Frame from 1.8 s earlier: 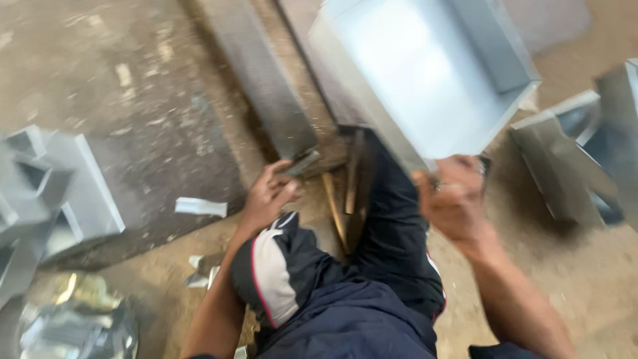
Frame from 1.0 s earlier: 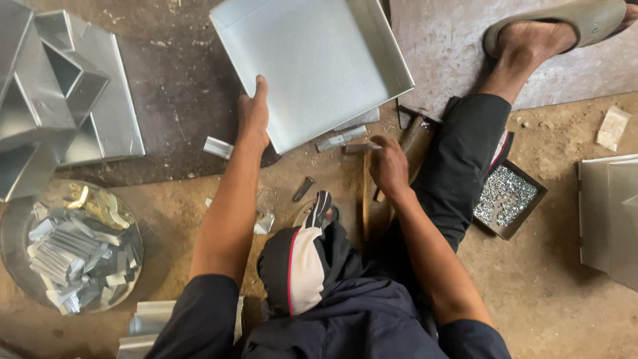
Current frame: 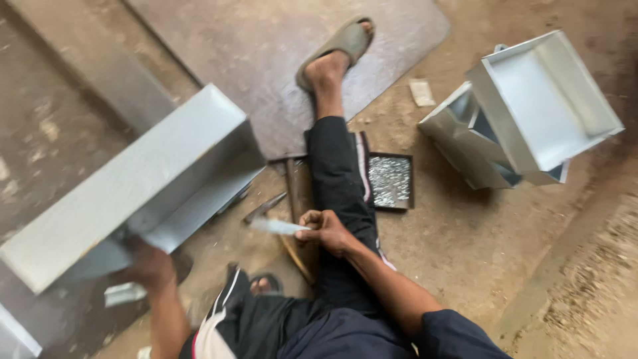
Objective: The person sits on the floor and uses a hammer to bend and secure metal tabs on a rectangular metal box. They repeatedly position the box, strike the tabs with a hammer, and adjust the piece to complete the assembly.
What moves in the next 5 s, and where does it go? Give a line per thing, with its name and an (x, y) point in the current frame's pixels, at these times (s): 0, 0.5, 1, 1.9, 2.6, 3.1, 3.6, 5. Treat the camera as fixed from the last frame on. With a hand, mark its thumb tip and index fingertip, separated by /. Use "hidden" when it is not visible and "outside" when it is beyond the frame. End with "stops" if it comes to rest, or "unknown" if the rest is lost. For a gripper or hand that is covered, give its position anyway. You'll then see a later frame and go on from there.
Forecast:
open rectangular sheet-metal box: (140, 194) (202, 162) (212, 171) (220, 160) (226, 151) (225, 151) (187, 163) (215, 150)
hammer with light wooden handle: (284, 237) (284, 237) (284, 237) (284, 237) (284, 237) (284, 237) (284, 237) (267, 206)
flat narrow metal strip: (279, 226) (208, 209) (215, 205) (212, 188) stops
left hand: (141, 225)/(112, 227) (145, 224)/(138, 218) (162, 229)/(151, 223) (154, 229)/(146, 222) (160, 226)/(155, 221) (157, 222)/(151, 217) (124, 205)/(107, 196) (158, 225)/(147, 219)
right hand: (294, 237)/(294, 228) (250, 197)/(228, 191) (202, 216)/(198, 207) (362, 189)/(366, 185) (375, 178)/(373, 175) (231, 213)/(229, 208) (215, 194)/(214, 191) (274, 225)/(287, 239)

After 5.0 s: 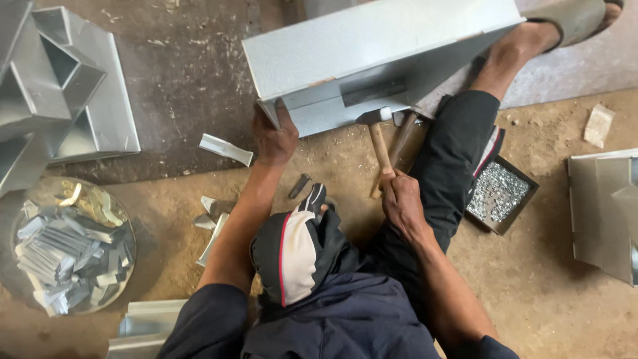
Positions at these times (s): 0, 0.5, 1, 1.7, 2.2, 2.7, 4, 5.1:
open rectangular sheet-metal box: (379, 62) (388, 67) (397, 70) (381, 67) (389, 64) (348, 75) (378, 70) (384, 77)
hammer with light wooden handle: (381, 148) (368, 136) (371, 147) (366, 178) (342, 170) (342, 170) (342, 170) (348, 170)
flat narrow metal strip: (374, 92) (374, 92) hidden hidden (371, 109) (360, 176) stops
small shiny metal hasp: (226, 150) (226, 150) (226, 150) (226, 150) (226, 150) (226, 150) (255, 165) hidden
left hand: (286, 105)/(282, 93) (286, 111)/(283, 98) (290, 110)/(286, 95) (292, 111)/(291, 104) (288, 112)/(270, 85) (293, 115)/(268, 84) (252, 166)/(252, 159) (336, 114)/(336, 107)
right hand: (383, 169)/(384, 188) (374, 161)/(378, 180) (383, 166)/(374, 190) (362, 157)/(369, 156) (378, 112)/(363, 99) (394, 138)/(406, 134) (357, 110)/(371, 90) (337, 188)/(352, 186)

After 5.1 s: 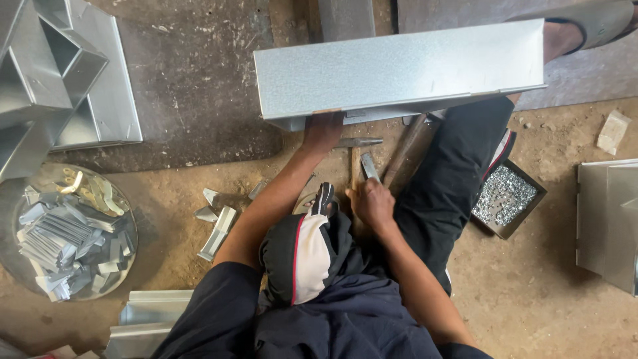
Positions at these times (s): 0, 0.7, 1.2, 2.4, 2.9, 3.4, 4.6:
open rectangular sheet-metal box: (399, 74) (405, 71) (412, 70) (417, 71) (408, 67) (347, 78) (401, 121)
hammer with light wooden handle: (356, 170) (383, 147) (377, 137) (479, 232) (362, 183) (360, 177) (360, 177)
small shiny metal hasp: hidden hidden hidden (355, 114) (355, 107) (398, 103) (398, 103)
left hand: (346, 110)/(346, 103) (345, 108)/(352, 92) (347, 105)/(353, 93) (346, 110)/(355, 99) (352, 105)/(355, 95) (291, 192)/(296, 179) (293, 119)/(298, 111)
right hand: (344, 187)/(359, 185) (386, 171)/(381, 190) (380, 168)/(380, 183) (412, 213)/(403, 209) (367, 196)/(369, 206) (398, 92)/(403, 80) (423, 134)/(444, 126)

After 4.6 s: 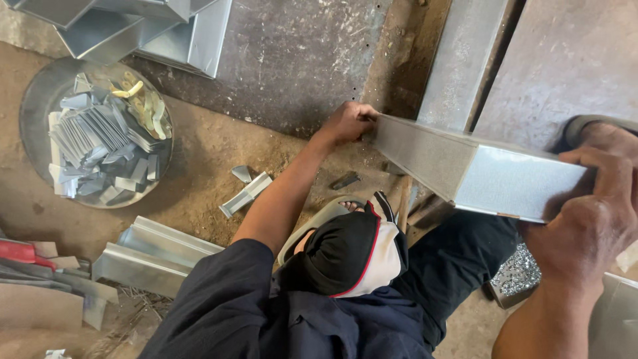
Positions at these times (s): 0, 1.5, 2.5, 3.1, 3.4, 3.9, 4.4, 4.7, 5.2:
open rectangular sheet-metal box: (493, 172) (512, 180) (590, 161) (581, 148) (586, 147) (579, 144) (565, 139) (571, 143) (584, 142)
hammer with light wooden handle: (405, 197) (405, 197) (405, 197) (408, 205) (446, 191) (440, 176) (456, 190) (459, 188) (461, 190)
left hand: (375, 124)/(382, 118) (380, 134)/(379, 122) (416, 139)/(413, 132) stops
right hand: (520, 194)/(552, 197) (500, 189)/(549, 190) (609, 173)/(619, 159) (397, 221)/(401, 229) (442, 219)/(428, 234) (435, 209)/(428, 228) (446, 216)/(432, 231) (447, 217)/(434, 229) (438, 221)/(427, 226)

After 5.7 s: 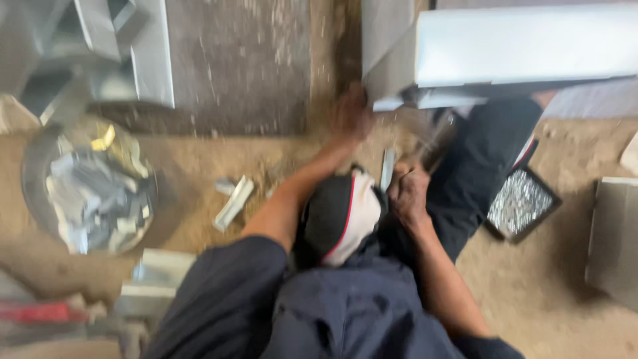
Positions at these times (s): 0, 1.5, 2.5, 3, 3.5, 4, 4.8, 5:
open rectangular sheet-metal box: (508, 55) (491, 61) (309, 78) (343, 83) (442, 65) (454, 52) (450, 59) (454, 60)
hammer with light wooden handle: (414, 145) (407, 176) (407, 176) (407, 176) (452, 152) (459, 121) (453, 121) (463, 112)
left hand: (372, 102)/(362, 92) (379, 102)/(367, 92) (452, 94)/(453, 61) (504, 101)/(502, 70) (508, 103)/(512, 71) (517, 95)/(521, 63) (507, 100)/(513, 68) (511, 99)/(517, 67)
right hand: (402, 165)/(403, 175) (472, 86)/(479, 91) (402, 107)/(410, 95) (412, 114)/(420, 101) (425, 165)/(436, 147) (437, 145)/(445, 124) (424, 138)/(435, 120) (418, 125)/(436, 105)

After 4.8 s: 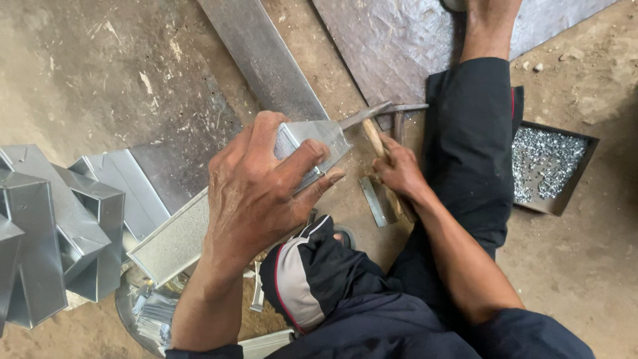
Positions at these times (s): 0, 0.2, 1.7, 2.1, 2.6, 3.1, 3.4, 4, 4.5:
hammer with light wooden handle: (378, 148) (374, 143) (351, 215) (322, 228) (325, 214) (330, 210) (332, 232) (301, 222) (320, 222)
left hand: (338, 181)/(320, 153) (342, 178)/(322, 151) (330, 159)/(311, 142) (338, 166)/(319, 152) (316, 146)/(320, 134) (332, 156)/(327, 140) (330, 165)/(317, 140) (325, 150)/(320, 147) (327, 149)/(322, 148)
right hand: (377, 161)/(379, 137) (357, 158)/(363, 132) (383, 219)/(396, 227) (358, 212)/(369, 232) (358, 202)/(368, 213) (360, 199)/(372, 212) (353, 224)/(369, 224) (341, 212)/(355, 211) (350, 209)/(359, 212)

